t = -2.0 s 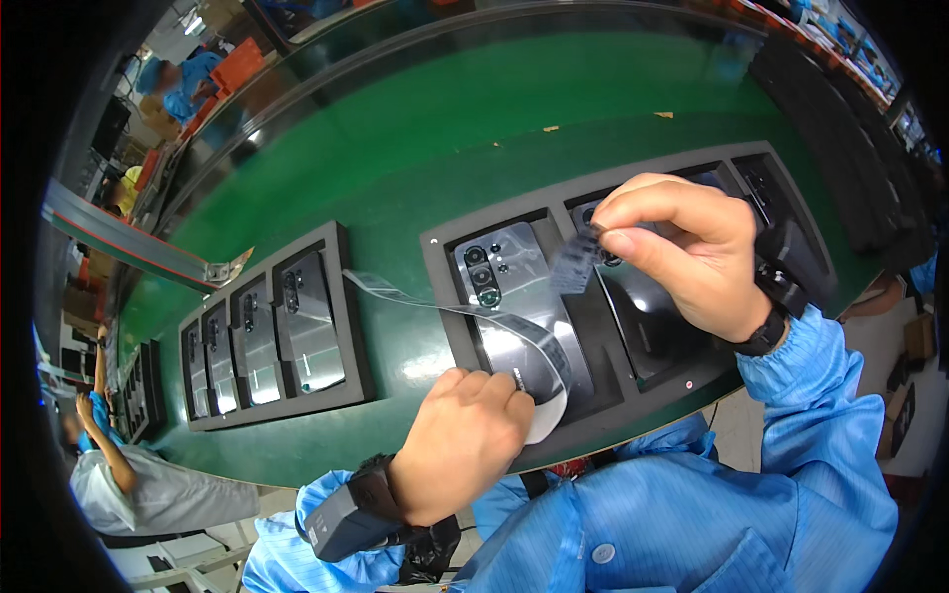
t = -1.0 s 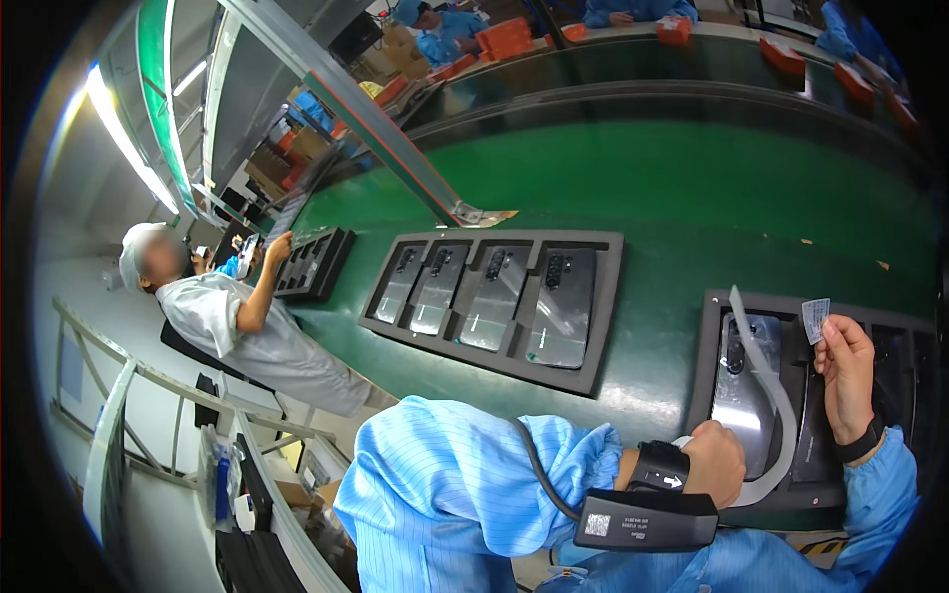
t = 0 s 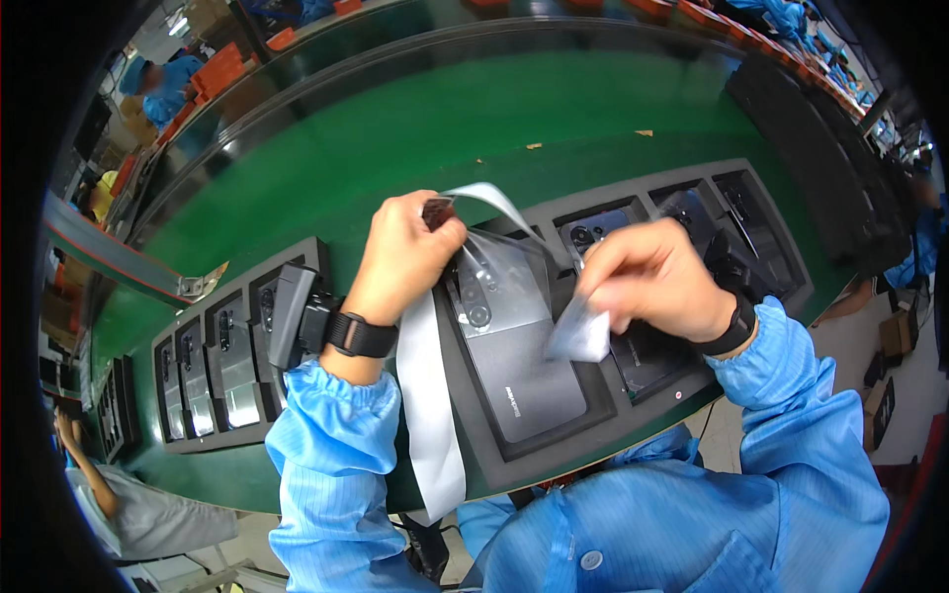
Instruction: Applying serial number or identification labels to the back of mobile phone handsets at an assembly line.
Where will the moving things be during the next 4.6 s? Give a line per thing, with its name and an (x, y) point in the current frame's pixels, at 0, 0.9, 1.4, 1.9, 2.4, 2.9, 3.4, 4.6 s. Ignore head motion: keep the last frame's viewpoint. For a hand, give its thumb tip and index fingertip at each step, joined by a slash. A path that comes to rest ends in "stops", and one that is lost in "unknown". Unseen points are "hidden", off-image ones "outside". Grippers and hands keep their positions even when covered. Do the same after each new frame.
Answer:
long white strip of labels: (442, 237) (439, 176) (435, 177) (435, 180) (400, 184) (358, 316) (455, 381) (616, 294)
small printed label: (578, 334) (519, 368) (520, 369) (519, 371) (509, 361) (516, 362) (525, 363) (525, 363)
clear protective film: (494, 279) (492, 277) (492, 277) (493, 276) (498, 311) stops
left hand: (453, 222)/(448, 223) (458, 214)/(451, 218) (457, 216)/(450, 222) (454, 217)/(450, 223) (427, 206)/(423, 225) (479, 444)/(501, 395) (532, 418)/(568, 391) (623, 401)/(619, 378)
right hand: (593, 293)/(582, 290) (521, 353)/(534, 342) (520, 353)/(533, 343) (522, 364)/(531, 342) (492, 337)/(482, 269) (501, 409)/(481, 355) (555, 436)/(537, 425) (792, 233)/(794, 203)

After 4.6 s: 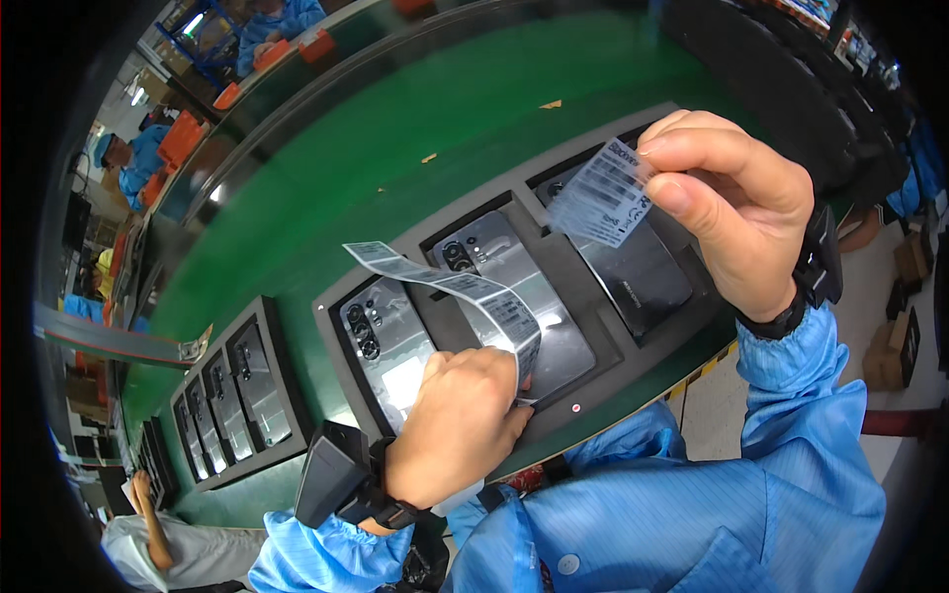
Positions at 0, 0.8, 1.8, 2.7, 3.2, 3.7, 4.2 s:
long white strip of labels: (497, 304) (609, 327) (610, 345) (384, 208) (388, 181) (389, 185) (389, 191)
small printed label: (603, 196) (562, 130) (697, 379) (523, 330) (530, 331) stops
clear protective film: (512, 296) (512, 296) (513, 299) (476, 248) (476, 257) (471, 258) (470, 264)
left hand: (523, 414)/(511, 392) (522, 426)/(520, 417) (526, 406)/(529, 390) (414, 210)/(415, 217) stops
right hand: (651, 197)/(642, 153) (597, 126)/(577, 124) (691, 368)/(676, 367) (519, 317)/(529, 305) (522, 317)/(533, 305) (520, 317)/(535, 305) (529, 330)/(541, 307)

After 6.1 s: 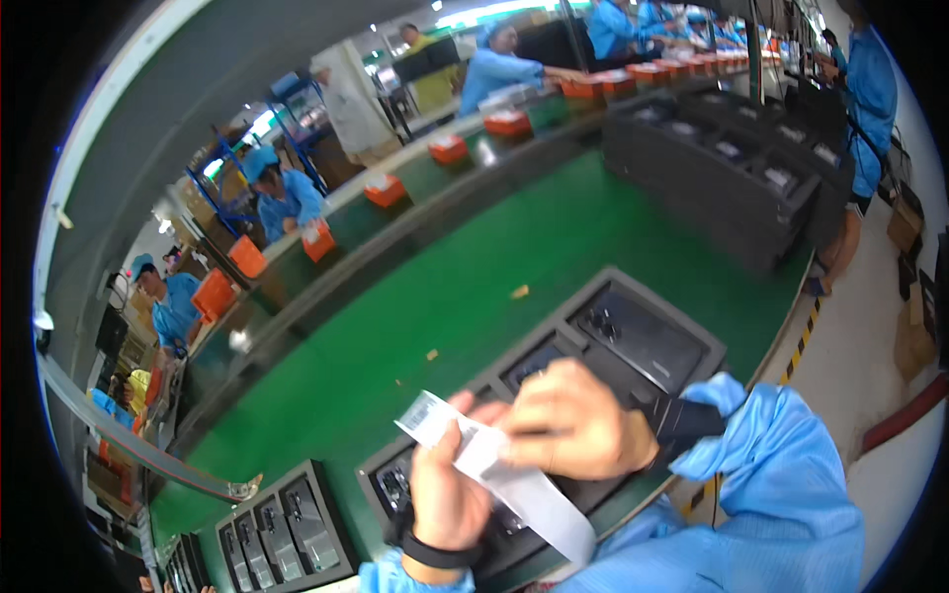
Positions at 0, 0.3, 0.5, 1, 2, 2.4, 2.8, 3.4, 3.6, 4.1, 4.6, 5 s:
long white strip of labels: (489, 460) (521, 401) (614, 418) (670, 436) (458, 336) (463, 332) (458, 334) (458, 336) (459, 336) (462, 337) (471, 346) (477, 346)
small printed label: hidden (595, 319) (634, 290) (617, 282) (594, 308) (584, 401) (582, 403) stops
clear protective film: (536, 385) (536, 385) (536, 385) (574, 390) (530, 360) (532, 363) (527, 364) (525, 363) (527, 364) (529, 363) (532, 366) (538, 358)
left hand: (453, 426)/(476, 399) (562, 466)/(558, 444) (592, 466)/(583, 445) (593, 481)/(592, 472) (481, 341)/(486, 346) (490, 339)/(490, 342) (485, 340)/(485, 345) (485, 339)/(484, 346) (486, 340)/(484, 345) (484, 337)/(487, 342) (494, 352)/(496, 356) (500, 341)/(500, 344)
right hand: (530, 454)/(511, 443) (620, 328)/(611, 283) (657, 290)/(650, 265) (633, 284)/(628, 273) (611, 309)/(604, 312) (583, 399)/(588, 394) (581, 405)/(591, 397) (578, 406)/(586, 401) (580, 407)/(588, 402) (585, 417)/(577, 387) (575, 362)/(546, 301) (677, 312)/(663, 294)

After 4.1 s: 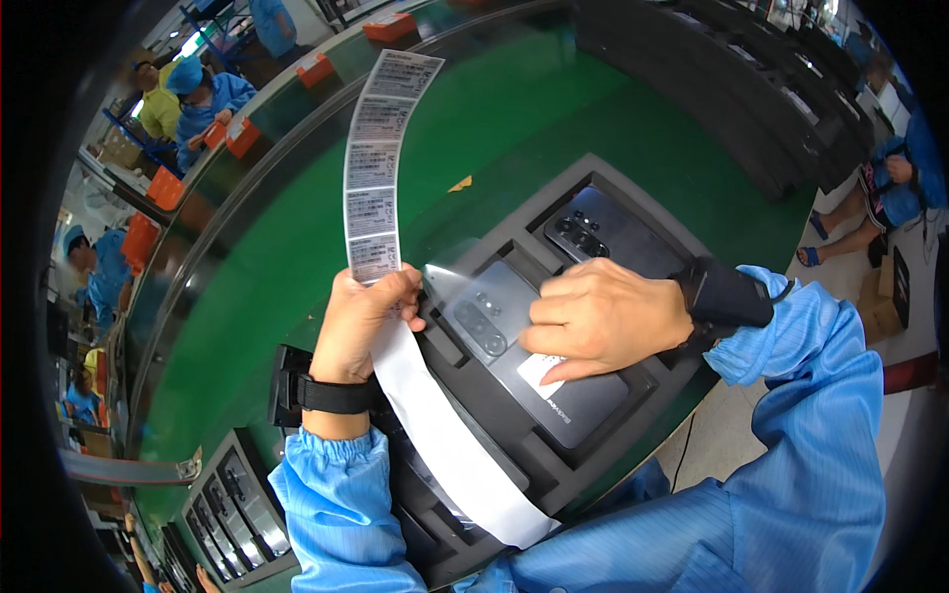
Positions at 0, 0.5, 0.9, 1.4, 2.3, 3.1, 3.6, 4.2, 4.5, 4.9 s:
long white strip of labels: (377, 270) (392, 279) (401, 277) (336, 318) (419, 452) (521, 485) (534, 427) (727, 348) (742, 369) (608, 232)
small printed label: hidden hidden hidden hidden hidden hidden hidden (830, 153) (827, 139) (781, 360)
gray foam tray of four phones: (500, 382) (500, 382) (507, 360) (462, 390) (463, 368) stops
clear protective film: (474, 299) (479, 302) (487, 288) (434, 357) hidden hidden hidden (520, 374) (520, 374) hidden
clear protective film: (615, 240) (615, 240) (615, 240) (615, 240) (615, 240) (615, 240) (615, 240) (615, 240) (659, 289) (646, 262)
left hand: (408, 268)/(414, 273) (424, 287)/(427, 291) (432, 269)/(433, 273) (370, 326)/(375, 333) (480, 509)/(506, 445) (457, 442)/(524, 395) (467, 373)/(538, 311) (680, 408)/(678, 371) (673, 398)/(684, 371) (628, 249)/(635, 272)
right hand: (555, 380)/(544, 339) (542, 305)/(498, 215) (677, 238)/(654, 209) (636, 303)/(597, 260) (536, 486)/(501, 454) (561, 486)/(535, 475) (608, 441)/(585, 437) (812, 165)/(808, 138) (814, 153)/(801, 137) (793, 343)/(786, 342)

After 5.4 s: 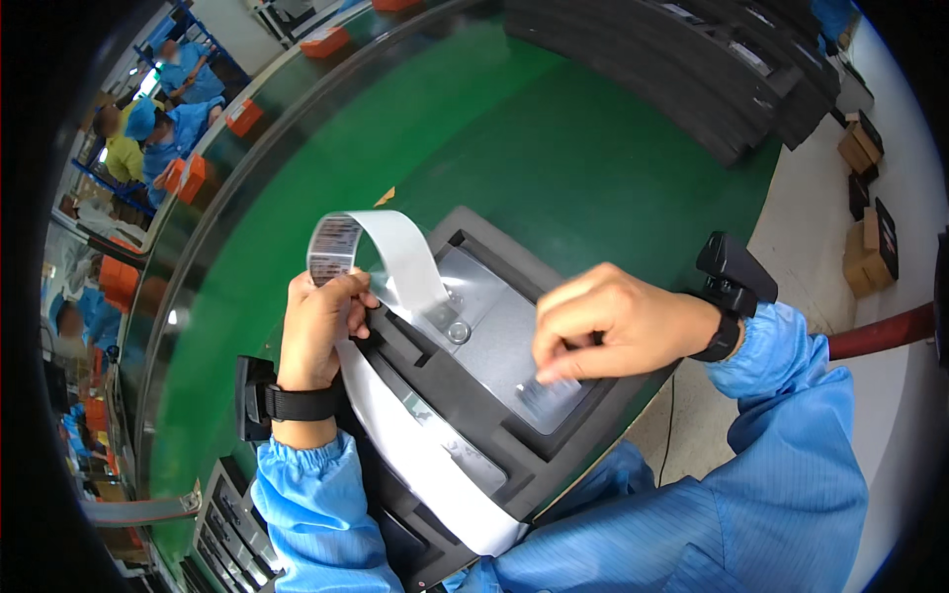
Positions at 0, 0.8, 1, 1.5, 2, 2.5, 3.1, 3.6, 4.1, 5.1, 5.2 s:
long white strip of labels: (334, 267) (345, 225) (347, 222) (352, 210) (357, 202) (363, 189) (606, 125) hidden hidden hidden outside
small printed label: (547, 394) (532, 286) (537, 280) (537, 262) (538, 248) (532, 223) (666, 150) (666, 150) (666, 150) hidden hidden
gray foam tray of four phones: (234, 534) (234, 534) (234, 534) (234, 534) (234, 534) (234, 534) (234, 534) (234, 534) (279, 484) (449, 268) (476, 241)
clear protective film: (437, 296) (443, 238) (447, 234) (448, 221) (452, 210) (450, 194) (699, 63) (699, 63) (699, 63) hidden hidden
left hand: (359, 276)/(366, 283) (368, 230)/(375, 232) (371, 228)/(376, 228) (376, 216)/(380, 216) (380, 202)/(384, 204) (390, 186)/(391, 189) (665, 120)/(644, 157) unknown
right hand: (551, 379)/(556, 366) (527, 290)/(534, 281) (529, 285)/(536, 277) (529, 272)/(537, 264) (531, 262)/(539, 250) (522, 222)/(502, 194) (708, 15)/outside outside (360, 550)/(348, 538) (811, 87)/(772, 24) (799, 95)/(776, 53)

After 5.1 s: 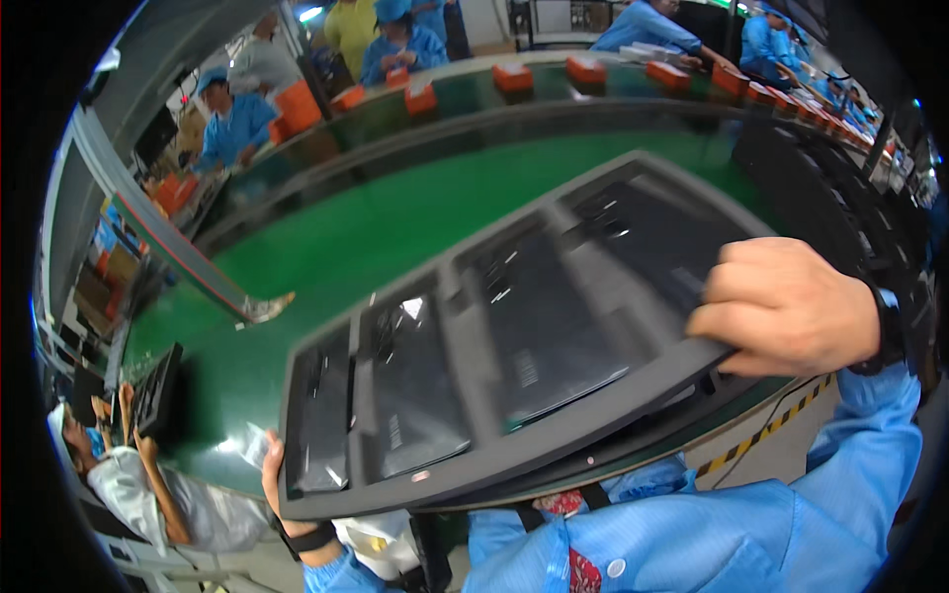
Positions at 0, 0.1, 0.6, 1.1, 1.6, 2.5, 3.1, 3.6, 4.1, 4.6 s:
long white strip of labels: hidden (259, 426) (373, 338) (388, 359) (312, 389) (330, 409) (342, 407) (306, 401) (331, 399) (312, 362)
gray foam tray of four phones: (512, 334) (538, 331) (577, 354) (591, 357) (579, 350) stops
left hand: (264, 450)/(281, 432) (309, 438)/(290, 418) (382, 412)/(364, 387) (390, 418)/(380, 400) (310, 394)/(375, 413) (339, 419)/(382, 410) (353, 428)/(389, 413) (297, 398)/(338, 381) (328, 401)/(385, 380) (367, 443)/(369, 423)
right hand: (735, 367)/(711, 324) (768, 365)/(754, 332) (795, 324)/(791, 302) (778, 350)/(776, 313) (621, 397)/(594, 380) (383, 462)/(356, 436) (393, 452)/(367, 444) (390, 469)/(353, 449) (398, 445)/(374, 436) (475, 317)/(437, 252)

